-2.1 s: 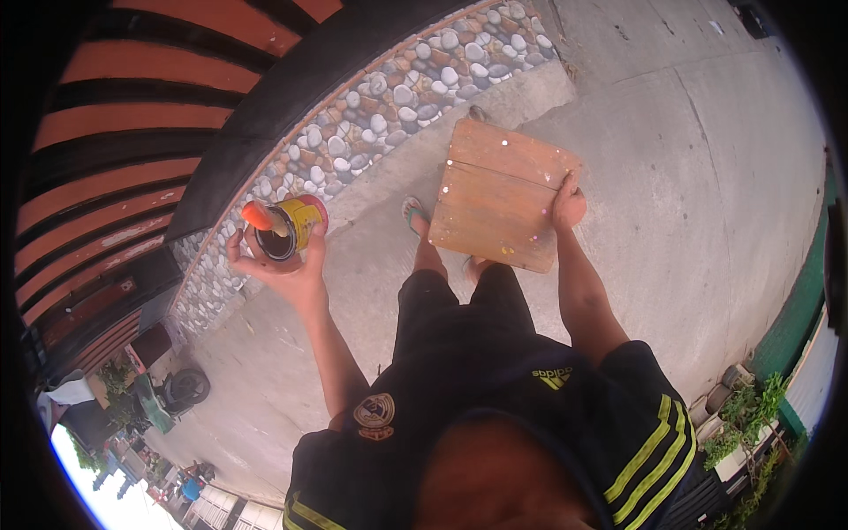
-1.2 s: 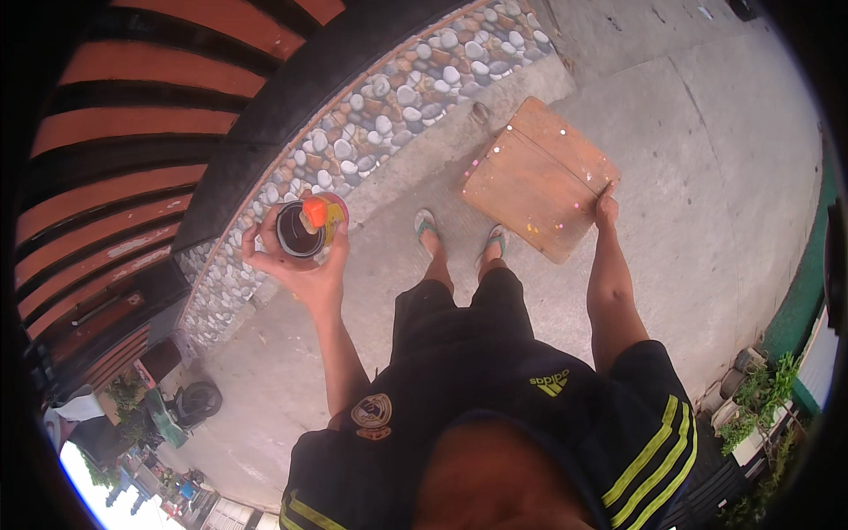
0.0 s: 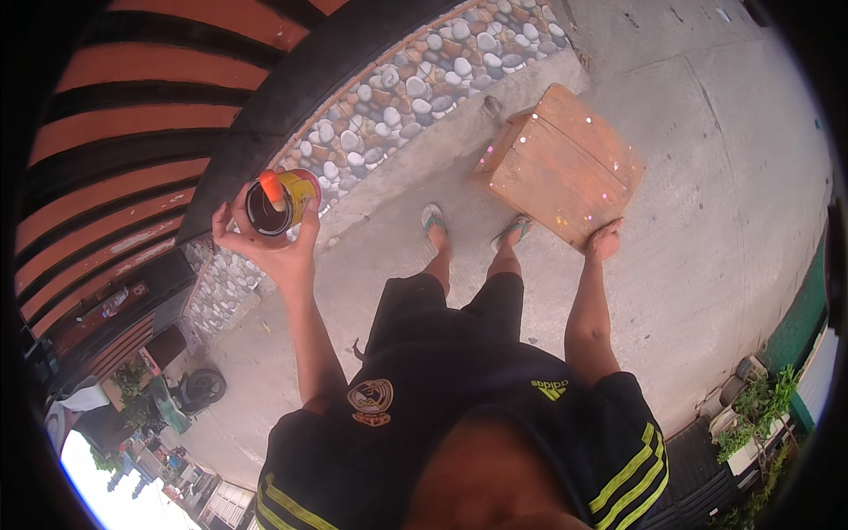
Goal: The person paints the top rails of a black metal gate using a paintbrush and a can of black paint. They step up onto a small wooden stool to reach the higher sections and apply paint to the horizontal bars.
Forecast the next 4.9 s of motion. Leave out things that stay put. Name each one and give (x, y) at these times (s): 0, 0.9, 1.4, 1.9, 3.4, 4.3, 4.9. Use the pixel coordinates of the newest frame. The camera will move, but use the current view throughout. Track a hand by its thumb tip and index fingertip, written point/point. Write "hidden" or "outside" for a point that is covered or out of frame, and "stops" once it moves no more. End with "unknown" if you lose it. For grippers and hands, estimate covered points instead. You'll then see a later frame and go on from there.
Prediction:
small wooden stool: (562, 168) (566, 173) (587, 145) (592, 164) (578, 158) (565, 157) (566, 158)
yellow can of black paint: (281, 203) (320, 103) (317, 60) (324, 50) (277, 141) (325, 148) (477, 257)
paintbrush with orange-tipped handle: (273, 192) (319, 98) (316, 64) (334, 50) (295, 131) (328, 141) (428, 257)
left hand: (316, 199)/(232, 197) (354, 106)/(269, 96) (347, 63)/(272, 48) (357, 54)/(285, 39) (312, 139)/(237, 133) (364, 147)/(263, 146) (505, 246)/(415, 281)
right hand: (620, 219)/(601, 231) (552, 92)/(569, 95) (596, 103)/(628, 101) (629, 220)/(609, 235) (494, 145)/(504, 140) (547, 118)/(564, 99) (592, 170)/(615, 121)

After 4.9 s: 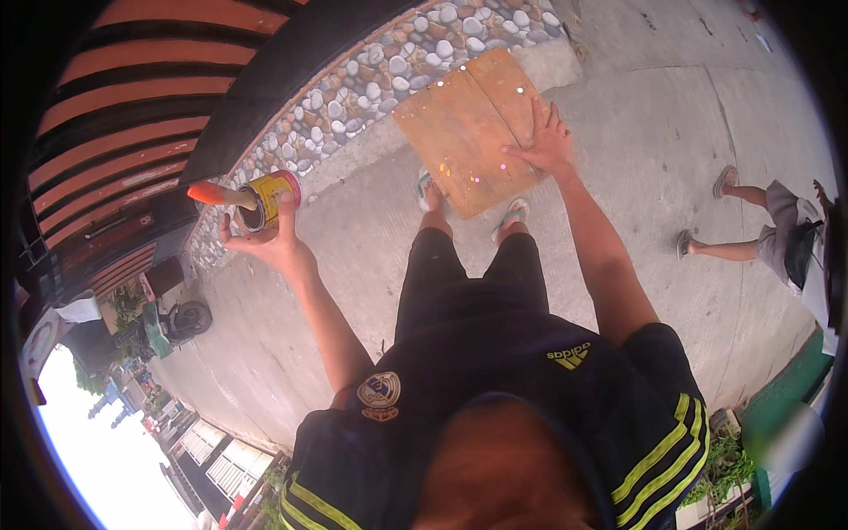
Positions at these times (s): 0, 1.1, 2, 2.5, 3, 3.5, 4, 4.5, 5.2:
small wooden stool: (474, 132) (480, 129) (500, 141) (513, 144) (527, 152) (525, 155) (518, 167) (499, 175) (442, 162)
yellow can of black paint: (268, 200) (220, 261) (222, 307) (215, 271) (219, 261) (232, 271) (235, 280) (244, 295) (219, 320)
paintbrush with orange-tipped handle: (225, 196) (156, 270) (181, 314) (181, 273) (196, 261) (218, 270) (223, 280) (226, 296) (201, 316)
left hand: (282, 194)/(228, 211) (233, 256)/(188, 278) (226, 291)/(199, 316) (221, 256)/(196, 283) (228, 249)/(197, 275) (242, 261)/(210, 285) (245, 270)/(214, 293) (252, 286)/(223, 312) (228, 313)/(200, 344)
right hand: (504, 147)/(539, 97) (512, 159)/(557, 111) (445, 213)/(440, 202) (453, 212)/(449, 197) (445, 214)/(453, 194) (460, 195)/(463, 166) (442, 222)/(453, 197) (441, 116)/(459, 102) (416, 107)/(442, 86)

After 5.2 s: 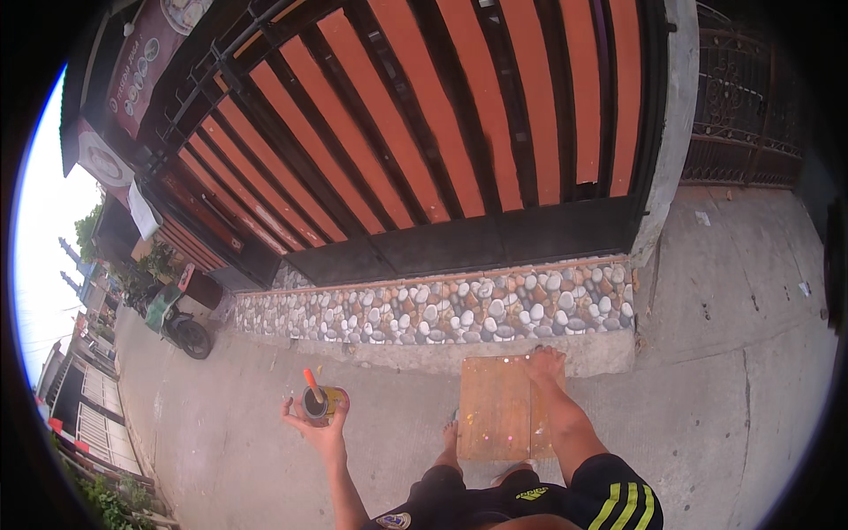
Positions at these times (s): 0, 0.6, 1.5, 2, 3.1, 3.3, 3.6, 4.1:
small wooden stool: (506, 405) (535, 395) stops
yellow can of black paint: (326, 401) (305, 431) (376, 263) (458, 197) (458, 196) (451, 176) (450, 158) (435, 168)
paintbrush with orange-tipped handle: (314, 387) (284, 407) (365, 243) (451, 187) (456, 183) (449, 157) (450, 138) (437, 153)
left hand: (341, 405)/(290, 398) (315, 430)/(269, 422) (389, 263)/(347, 251) (470, 202)/(432, 185) (468, 201)/(438, 182) (462, 179)/(431, 164) (458, 161)/(429, 143) (445, 171)/(416, 154)
right hand: (517, 360)/(540, 353) (530, 401)/(560, 368) (575, 396)/(596, 394) (573, 410)/(582, 418) (573, 412)/(582, 419) (574, 410)/(582, 421) (580, 409)/(583, 420) (560, 247)/(563, 241)

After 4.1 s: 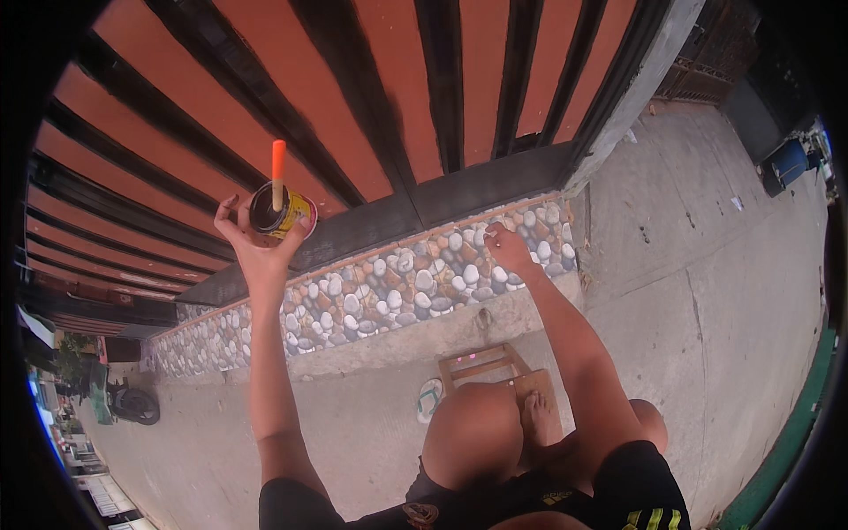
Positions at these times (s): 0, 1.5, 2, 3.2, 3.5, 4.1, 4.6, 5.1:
yellow can of black paint: (282, 213) (334, 196) (311, 0) hidden hidden hidden hidden hidden
paintbrush with orange-tipped handle: (278, 179) (350, 162) outside hidden hidden hidden hidden hidden
left hand: (303, 217)/(240, 192) (373, 195)/(305, 163) (341, 8)/outside unknown
right hand: (496, 239)/(498, 227) (613, 321)/(616, 323) outside unknown

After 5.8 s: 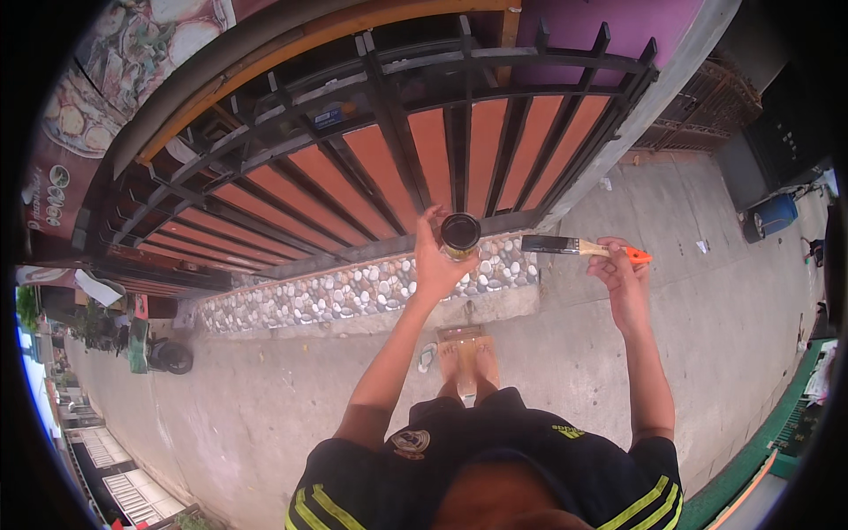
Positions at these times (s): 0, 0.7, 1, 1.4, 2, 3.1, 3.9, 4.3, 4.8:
yellow can of black paint: (460, 236) (283, 68) (268, 49) (270, 50) (263, 51) (260, 62) stops
paintbrush with orange-tipped handle: (586, 248) (637, 237) (638, 239) (664, 195) (647, 62) stops
left hand: (472, 245)/(442, 207) (301, 67)/(280, 67) (289, 42)/(266, 46) (283, 45)/(263, 49) (279, 45)/(259, 53) (273, 53)/(255, 63) stops
right hand: (617, 245)/(601, 243) (664, 248)/(651, 237) (662, 250)/(649, 241) (687, 206)/(678, 201) (657, 55)/(650, 60) (648, 57)/(646, 65) (649, 60)/(642, 67) (651, 59)/(646, 64) (660, 60)/(653, 64)

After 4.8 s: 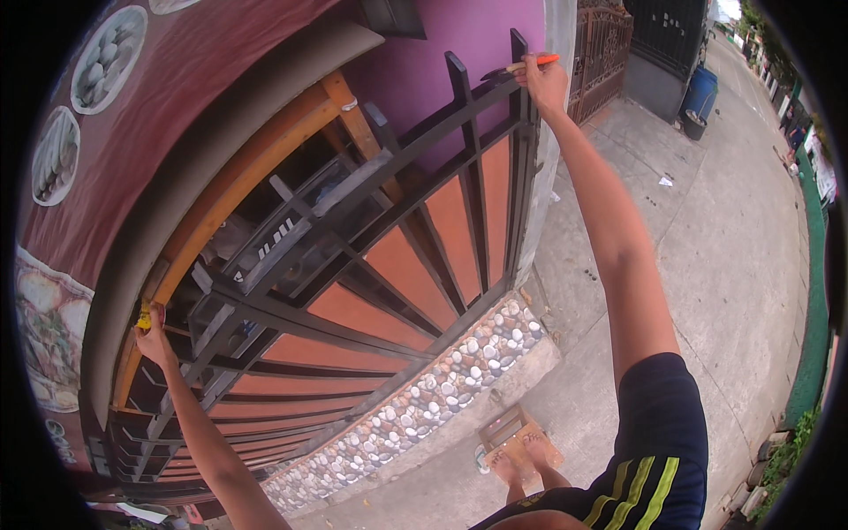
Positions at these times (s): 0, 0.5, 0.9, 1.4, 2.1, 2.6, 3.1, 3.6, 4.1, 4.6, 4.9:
paintbrush with orange-tipped handle: (518, 66) (531, 72) (535, 70) (554, 67) (548, 68) (556, 61) (538, 55) (535, 51) (538, 54) (530, 42) (542, 38)
right hand: (531, 53)/(526, 62) (541, 60)/(536, 68) (543, 55)/(539, 70) (558, 54)/(552, 66) (553, 53)/(551, 64) (553, 49)/(557, 56) (532, 53)/(532, 45) (529, 50)/(528, 41) (531, 54)/(531, 45) (526, 41)/(527, 33) (538, 37)/(541, 31)

